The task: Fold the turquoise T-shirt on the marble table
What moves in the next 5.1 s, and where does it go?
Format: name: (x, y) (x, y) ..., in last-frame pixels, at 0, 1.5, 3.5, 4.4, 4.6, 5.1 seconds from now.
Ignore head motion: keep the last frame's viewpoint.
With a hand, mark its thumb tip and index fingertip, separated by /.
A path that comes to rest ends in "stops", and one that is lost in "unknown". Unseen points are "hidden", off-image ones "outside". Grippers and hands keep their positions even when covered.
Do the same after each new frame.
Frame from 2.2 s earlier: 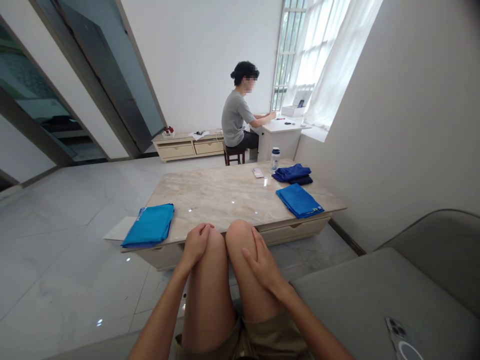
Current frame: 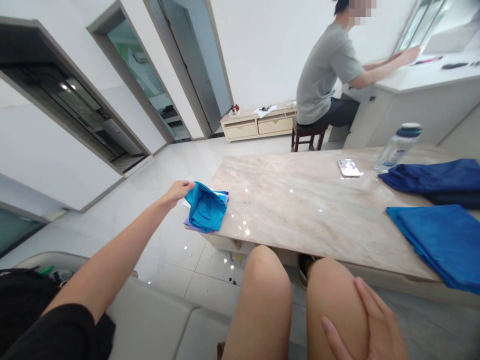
turquoise T-shirt: (205, 208) (282, 198) (258, 215) (284, 234) (293, 228) (292, 230)
left hand: (201, 184)/(196, 190) (193, 159)/(202, 147) (180, 143)/(192, 151) (184, 199)/(187, 203) (223, 229)/(218, 193) (191, 200)/(200, 203)

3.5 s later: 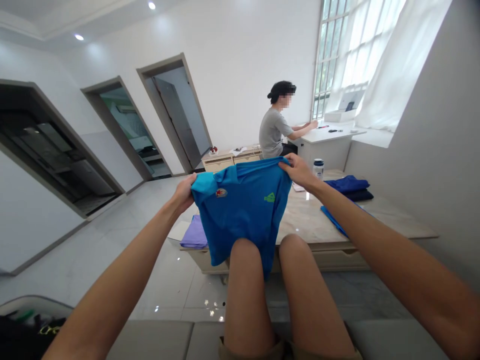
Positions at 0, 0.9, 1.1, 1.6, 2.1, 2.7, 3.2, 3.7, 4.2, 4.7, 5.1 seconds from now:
turquoise T-shirt: (244, 208) (258, 215) (262, 211) (261, 210) (262, 219) (265, 228) (266, 230) (265, 228) (264, 224) (263, 222) (267, 225)
left hand: (205, 172)/(208, 176) (204, 200)/(204, 204) (225, 219)/(219, 200) (210, 198)/(212, 203) (208, 204)/(207, 212) (227, 213)/(227, 212) (251, 226)/(251, 220) (251, 211)/(248, 205) (241, 202)/(237, 197) (242, 231)/(241, 225) (226, 222)/(224, 220)

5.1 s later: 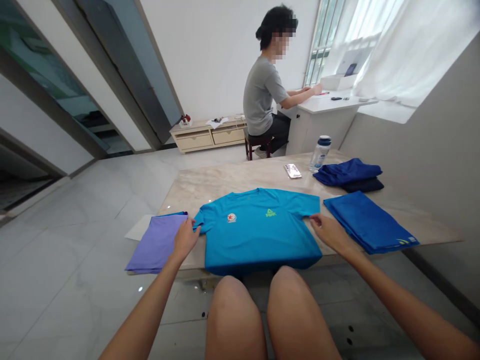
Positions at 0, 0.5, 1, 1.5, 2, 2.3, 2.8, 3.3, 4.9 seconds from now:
turquoise T-shirt: (257, 230) (258, 231) (257, 231) (258, 229) (258, 231) (259, 236) (259, 236) (252, 211) (251, 217)
left hand: (200, 227)/(197, 224) (194, 216)/(193, 220) (198, 216)/(190, 220) (218, 202)/(218, 202) (241, 230)/(242, 218) (227, 217)/(228, 215) (227, 216)/(223, 213) (214, 168)/(210, 168) (231, 214)/(228, 204)
right hand: (311, 220)/(309, 220) (308, 197)/(317, 200) (316, 196)/(319, 199) (283, 191)/(281, 194) (273, 226)/(268, 216) (284, 214)/(280, 210) (280, 203)/(280, 200) (276, 161)/(276, 160) (269, 218)/(269, 205)

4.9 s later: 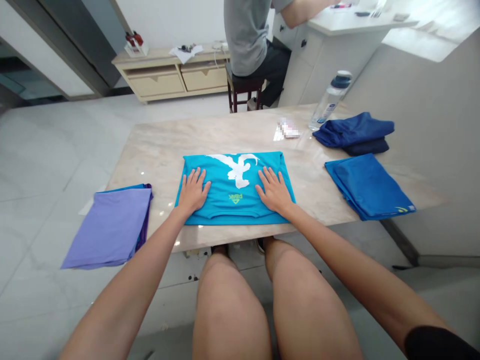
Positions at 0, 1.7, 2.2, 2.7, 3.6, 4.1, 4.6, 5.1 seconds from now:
turquoise T-shirt: (235, 188) (246, 207) (230, 203) (226, 207) (212, 214) (213, 215) (213, 216) (215, 220)
left hand: (210, 185)/(205, 172) (310, 206)/(305, 211) (232, 208)/(230, 204) (211, 216)/(213, 215) (178, 227)/(176, 229) (177, 226)/(174, 231) (188, 221)/(185, 215) (200, 210)/(197, 215)

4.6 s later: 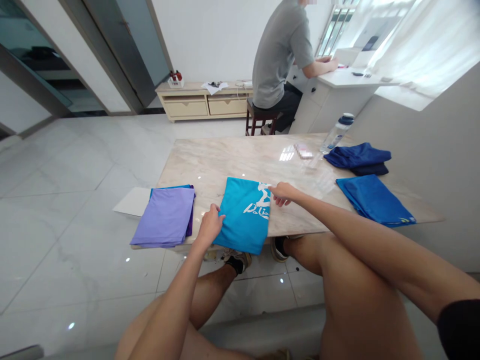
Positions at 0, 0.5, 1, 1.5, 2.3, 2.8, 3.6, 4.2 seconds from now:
turquoise T-shirt: (245, 214) (246, 217) (240, 200) (252, 189) (254, 212) (252, 213) (263, 209) (475, 205)
left hand: (222, 216)/(220, 212) (236, 207)/(230, 213) (221, 186)/(218, 191) (219, 184)/(205, 198) (241, 218)/(240, 213) (238, 237)/(237, 242) (226, 227)/(225, 230) (227, 228)/(224, 232)
right hand: (266, 189)/(272, 200) (259, 213)/(267, 216) (262, 186)/(270, 193) (287, 157)/(289, 168) (274, 194)/(271, 192) (282, 204)/(282, 203) (269, 192)/(274, 196) outside

